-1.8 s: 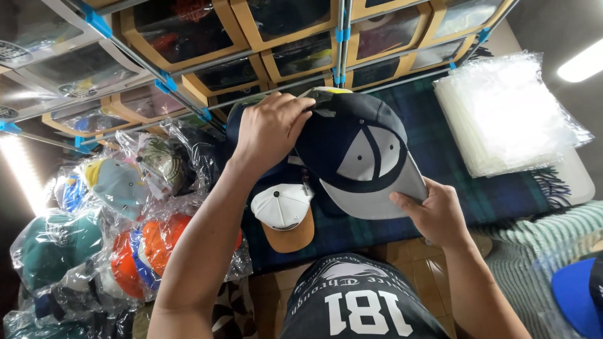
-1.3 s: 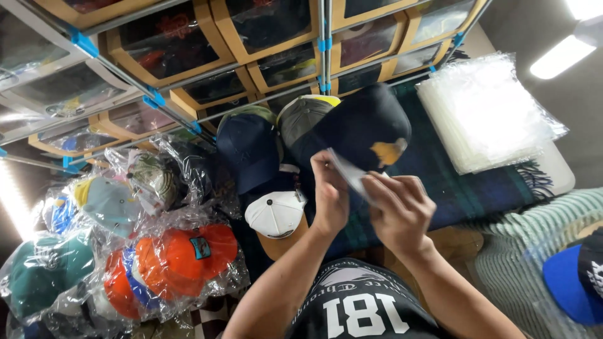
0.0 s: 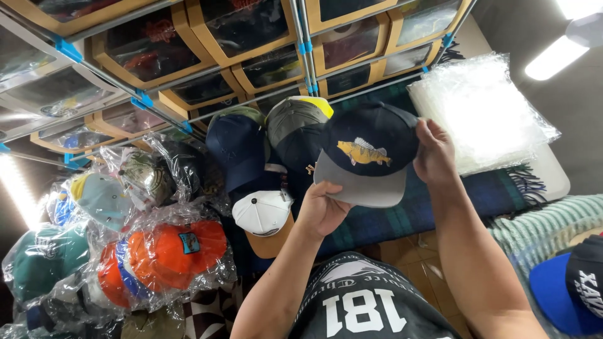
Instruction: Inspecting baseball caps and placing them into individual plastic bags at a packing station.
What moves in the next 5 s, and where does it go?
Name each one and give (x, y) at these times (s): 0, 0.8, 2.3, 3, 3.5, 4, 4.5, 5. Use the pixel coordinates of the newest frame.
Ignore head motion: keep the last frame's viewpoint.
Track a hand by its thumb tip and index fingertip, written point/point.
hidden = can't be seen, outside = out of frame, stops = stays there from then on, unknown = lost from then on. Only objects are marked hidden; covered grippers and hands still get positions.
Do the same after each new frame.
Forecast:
navy cap with fish emblem and gray brim: (366, 153) (373, 131) (343, 140) (239, 135) (252, 133) (255, 145) (255, 145) hidden
left hand: (340, 186)/(346, 166) (362, 166)/(356, 152) (337, 182)/(329, 161) (208, 242)/(213, 222) (190, 256)/(196, 237) (164, 274)/(164, 259) outside outside
right hand: (420, 119)/(416, 125) (405, 157)/(405, 156) (380, 158)/(376, 156) (252, 164)/(278, 145) (261, 155)/(271, 140) (261, 155)/(265, 148) (166, 215)/(164, 211) (130, 247)/(127, 244)

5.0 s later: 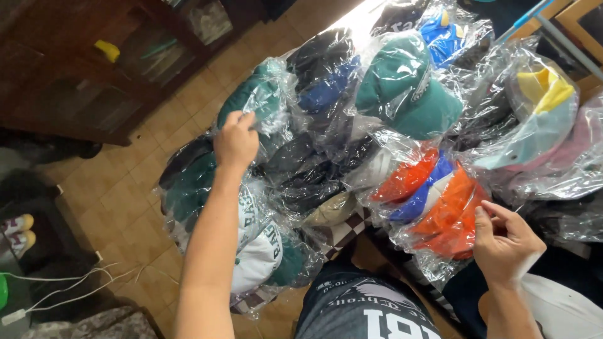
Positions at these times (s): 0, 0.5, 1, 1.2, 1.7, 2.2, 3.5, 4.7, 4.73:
bagged green Eagles cap: (254, 104) (305, 103) (453, 107) (438, 105) (405, 88) stops
bagged green Eagles cap: hidden hidden (258, 89) (258, 89) (266, 85) (483, 87) (495, 104) stops
left hand: (248, 131)/(253, 114) (292, 170)/(315, 128) (400, 119)/(409, 102) (275, 87)/(241, 57) (247, 97)/(245, 84) (410, 92)/(421, 28) (280, 152)/(265, 136) (270, 126)/(265, 114) (270, 124)/(265, 113)
right hand: (484, 208)/(486, 202) (406, 180)/(395, 136) (499, 133)/(543, 118) (488, 133)/(516, 112) (479, 129)/(508, 109) (501, 142)/(600, 113) (347, 244)/(330, 215) (346, 237)/(336, 214) (346, 237)/(336, 214)

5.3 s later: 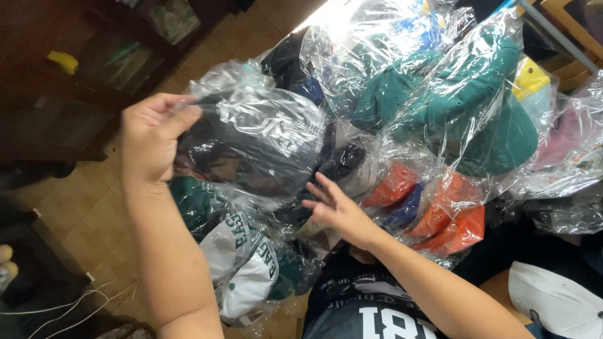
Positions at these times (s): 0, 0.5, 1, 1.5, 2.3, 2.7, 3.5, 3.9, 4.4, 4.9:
bagged black cap with tiger patch: (250, 141) (288, 162) (313, 119) (539, 107) (530, 105) (522, 107) (336, 161) (287, 175) (287, 175) hidden
bagged black cap with red script: hidden hidden hidden (247, 131) (264, 151) (187, 121) (406, 200) outside outside outside
left hand: (199, 108)/(193, 96) (241, 121)/(236, 112) (114, 123)/(148, 73) (289, 168)/(267, 142) (275, 164)/(261, 160) (175, 134)/(148, 137) (332, 177)/(288, 155) outside outside outside
right hand: (313, 208)/(318, 172) (328, 197)/(326, 192) (368, 188)/(363, 183) (570, 177)/(579, 151) (551, 174)/(555, 159) (544, 179)/(559, 171) (448, 241)/(431, 237) outside outside outside

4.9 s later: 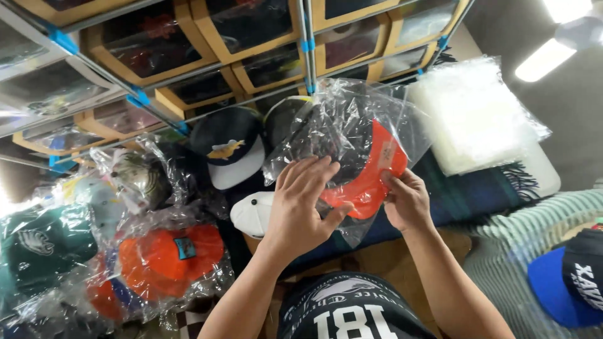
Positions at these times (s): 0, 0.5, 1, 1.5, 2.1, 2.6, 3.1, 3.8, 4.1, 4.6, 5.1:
bagged black cap with red script: (349, 151) (367, 148) (389, 146) (368, 131) (374, 139) (380, 153) (379, 161) (381, 160) (373, 149) (154, 152) (62, 187)
left hand: (351, 207)/(338, 164) (373, 209)/(365, 192) (386, 206)/(365, 158) (318, 182)/(334, 172) (314, 179)/(332, 169) (316, 178)/(341, 164) (311, 182)/(336, 175) (331, 191)/(331, 183) (333, 193)/(338, 184) (179, 202)/(178, 211) (110, 196)/(116, 186)
right hand: (380, 172)/(380, 168) (402, 178)/(399, 174) (417, 179)/(415, 189) (363, 204)/(362, 186) (446, 175)/(440, 160) (477, 139)/(463, 137) (466, 143)/(457, 145) (460, 146)/(454, 146) (445, 161)/(454, 138) (369, 148)/(367, 147) (232, 179)/(231, 176)

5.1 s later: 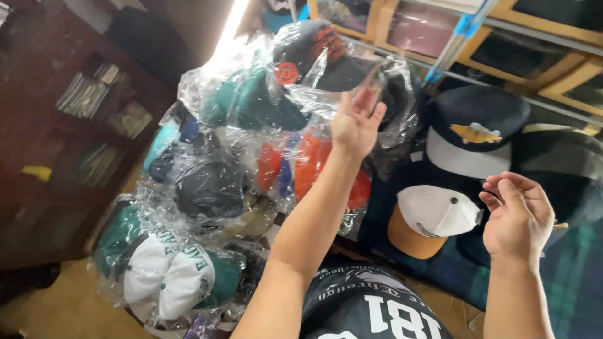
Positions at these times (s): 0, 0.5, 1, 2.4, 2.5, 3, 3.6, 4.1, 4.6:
bagged black cap with tiger patch: (209, 188) (209, 188) (102, 162) (151, 174) stops
bagged khaki cap: (254, 218) (254, 218) (254, 218) (240, 211) (242, 206) (295, 80) (307, 171) (241, 157) (251, 96)
bagged plain dark cap: hidden hidden (202, 192) hidden hidden (235, 203) (207, 201) (152, 150) (201, 73)
left hand: (344, 94)/(357, 89) (255, 191)/(221, 161) (138, 183)/(137, 161) (211, 197)/(220, 177) (202, 182)/(219, 172) (240, 214)/(228, 210) (181, 194)/(187, 186) (121, 160)/(125, 146) (192, 159)/(201, 169)
right hand: (504, 181)/(505, 178) (398, 158)/(397, 154) (309, 166)/(307, 158) (271, 212)/(274, 181) (273, 210)/(274, 176) (326, 111)/(344, 74) (329, 141)/(330, 128) (271, 123)/(259, 120) (286, 74)/(296, 64)

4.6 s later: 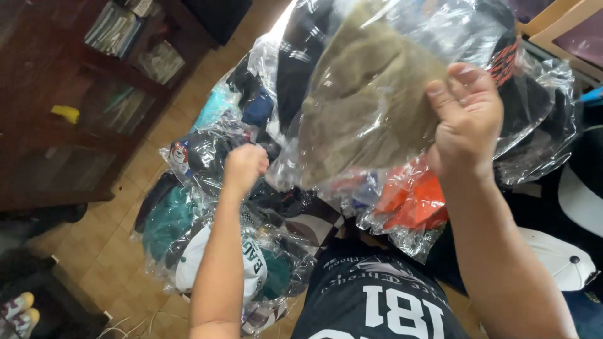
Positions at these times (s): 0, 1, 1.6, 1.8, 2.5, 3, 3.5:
bagged black cap with tiger patch: (205, 155) (205, 155) (205, 155) (221, 149) hidden hidden hidden
bagged khaki cap: (372, 104) (402, 100) (410, 98) (409, 98) (243, 170) (247, 172) (285, 191)
bagged plain dark cap: (306, 57) (340, 62) (350, 61) (346, 60) hidden hidden hidden
left hand: (260, 151)/(266, 162) (285, 182)/(257, 164) (266, 166)/(254, 156) (222, 164)/(183, 158) (226, 179)/(188, 167) (239, 185)/(211, 194) (410, 167)/(437, 142)
right hand: (431, 83)/(452, 71) (465, 85)/(482, 72) (475, 88)/(492, 77) (474, 89)/(495, 77) (280, 166)/(285, 121) (361, 203)/(355, 201) (416, 265)/(414, 263)

